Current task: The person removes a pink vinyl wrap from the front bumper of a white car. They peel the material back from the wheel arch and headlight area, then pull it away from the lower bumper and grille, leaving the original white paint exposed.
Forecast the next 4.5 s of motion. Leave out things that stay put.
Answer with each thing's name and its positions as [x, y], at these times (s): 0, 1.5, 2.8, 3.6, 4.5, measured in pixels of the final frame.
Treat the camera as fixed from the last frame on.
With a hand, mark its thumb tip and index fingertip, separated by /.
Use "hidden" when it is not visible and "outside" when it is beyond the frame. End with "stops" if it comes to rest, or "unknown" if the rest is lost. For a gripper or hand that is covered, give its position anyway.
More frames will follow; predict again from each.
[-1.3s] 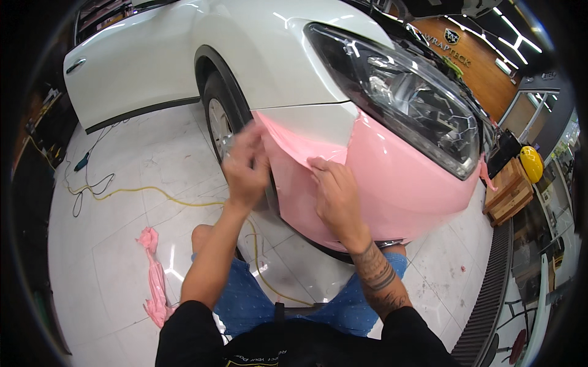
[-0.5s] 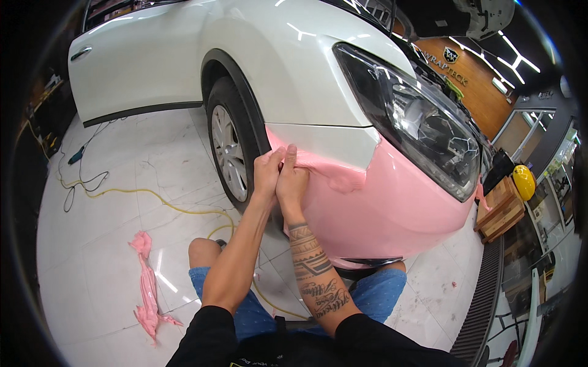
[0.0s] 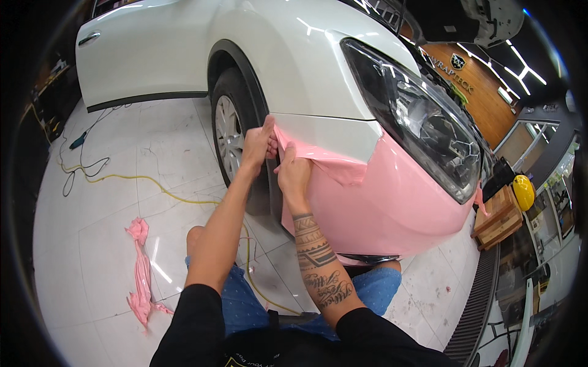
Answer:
pink vinyl wrap sheet: [354, 188] [341, 197] [360, 209] [349, 199] [353, 201]
left hand: [271, 118]/[275, 141] [281, 171]/[294, 189] [259, 208]/[277, 229] [309, 252]/[312, 259] [330, 229]/[315, 190]
right hand: [291, 145]/[282, 157] [312, 221]/[313, 229] [297, 236]/[297, 222] [323, 243]/[325, 252] [360, 246]/[355, 250]

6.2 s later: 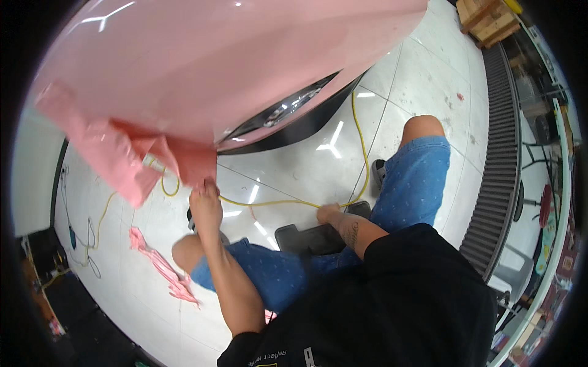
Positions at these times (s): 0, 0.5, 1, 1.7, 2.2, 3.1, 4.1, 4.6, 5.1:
pink vinyl wrap sheet: [152, 142] [160, 106] [157, 134] [166, 160] [159, 160] [154, 155] [151, 156] [161, 153] [160, 186]
dark plastic step stool: [317, 239] [317, 260] stops
left hand: [211, 179]/[211, 189] [212, 167]/[210, 167] [213, 186]/[217, 190] [208, 207]/[216, 202] [233, 151]/[226, 150] [222, 165]/[233, 164] [207, 166]/[217, 170] [224, 173]/[236, 184] [219, 235]/[237, 252]
right hand: [319, 221]/[320, 218] [215, 143]/[206, 164] [213, 159]/[204, 158] [227, 174]/[222, 184] [251, 158]/[239, 169] [226, 145]/[221, 143] [220, 156]/[219, 165] [208, 149]/[204, 146] [204, 192]/[216, 207]

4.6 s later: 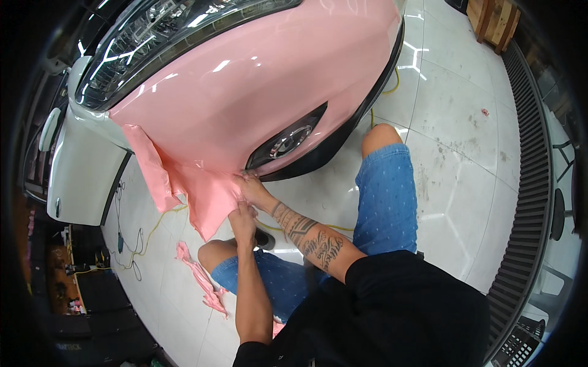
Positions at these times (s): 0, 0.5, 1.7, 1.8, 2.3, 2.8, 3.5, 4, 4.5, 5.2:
pink vinyl wrap sheet: [198, 179] [190, 197] [180, 175] [180, 175] [180, 176] [191, 190] [145, 153] [163, 171] [202, 169] [192, 192]
left hand: [241, 196]/[252, 206] [224, 233]/[238, 249] [146, 184]/[156, 183] [153, 183]/[162, 186] [174, 204]/[170, 187] [193, 155]/[196, 149] [178, 163]/[169, 163] [174, 163]/[163, 164] [220, 171]/[193, 161] [238, 173]/[234, 175]
right hand: [232, 179]/[232, 177] [217, 203]/[229, 217] [252, 213]/[259, 213] [260, 212]/[263, 208] [159, 180]/[140, 185] [163, 196]/[168, 184] [153, 200]/[164, 188] [190, 219]/[194, 208] [227, 253]/[242, 234] [273, 288]/[262, 254]

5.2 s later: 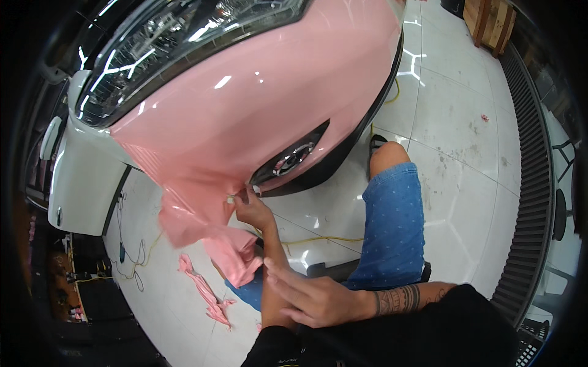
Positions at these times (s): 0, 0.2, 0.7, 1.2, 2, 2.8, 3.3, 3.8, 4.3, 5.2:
pink vinyl wrap sheet: [200, 202] [190, 212] [182, 197] [204, 183] [224, 181] [228, 178] [207, 174] [201, 169] [206, 170] [210, 177]
left hand: [248, 184]/[244, 185] [246, 185]/[243, 187] [245, 189]/[245, 190] [253, 189]/[253, 186] [251, 198]/[248, 198] [245, 226]/[250, 230] [135, 135]/[151, 143] [142, 129]/[147, 135] [139, 140]/[143, 139] [176, 157]/[175, 168]
right hand: [286, 303]/[276, 271] [291, 216]/[288, 212] [248, 185]/[242, 188] [269, 182]/[264, 182] [252, 175]/[255, 194] [269, 204]/[271, 220] [285, 175]/[305, 166] [113, 136]/[122, 116] [125, 115]/[136, 109] [128, 146]/[130, 124]

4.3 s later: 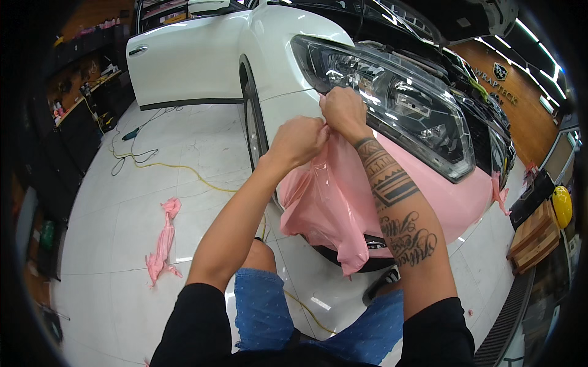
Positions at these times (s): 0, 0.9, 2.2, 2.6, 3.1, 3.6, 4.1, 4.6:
pink vinyl wrap sheet: [331, 197] [315, 200] [355, 260] [363, 195] [309, 211] [327, 204] [302, 205] [304, 209]
left hand: [322, 127]/[319, 128] [313, 163]/[296, 165] [125, 265]/[131, 267] [87, 229]/[94, 240] [222, 172]/[220, 189] [341, 204]/[331, 211] [303, 173]/[299, 178] [294, 188]/[285, 195]
right hand: [327, 99]/[331, 104] [298, 113]/[314, 103] [353, 217]/[360, 212] [324, 201]/[331, 206] [354, 237]/[350, 242] [333, 227]/[327, 225] [305, 228]/[304, 228] [323, 226]/[319, 229]

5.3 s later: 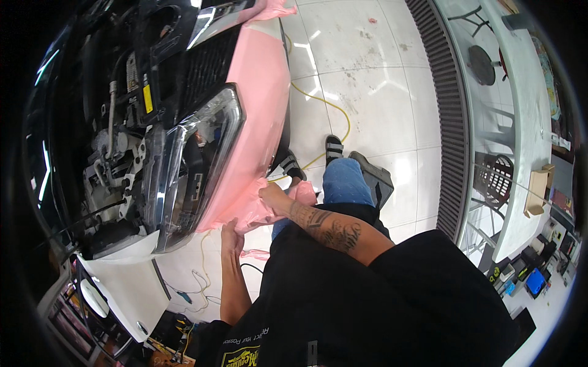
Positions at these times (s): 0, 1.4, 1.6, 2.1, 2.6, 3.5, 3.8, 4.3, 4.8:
pink vinyl wrap sheet: [253, 209] [231, 221] [227, 219] [222, 222] [251, 228] [228, 234] [222, 233] [216, 238] [211, 253]
left hand: [234, 219]/[237, 217] [206, 248]/[212, 236] [201, 250]/[209, 241] [205, 223]/[201, 232] [221, 226]/[223, 235] [205, 234]/[205, 238] [202, 237]/[202, 242] [196, 242]/[196, 245] [189, 258]/[188, 264]
right hand: [258, 191]/[258, 194] [217, 264]/[222, 262] [197, 272]/[200, 268] [211, 275]/[211, 269] [220, 196]/[232, 204] [221, 201]/[226, 200] [219, 207]/[224, 206] [212, 214]/[218, 214] [204, 235]/[208, 232]

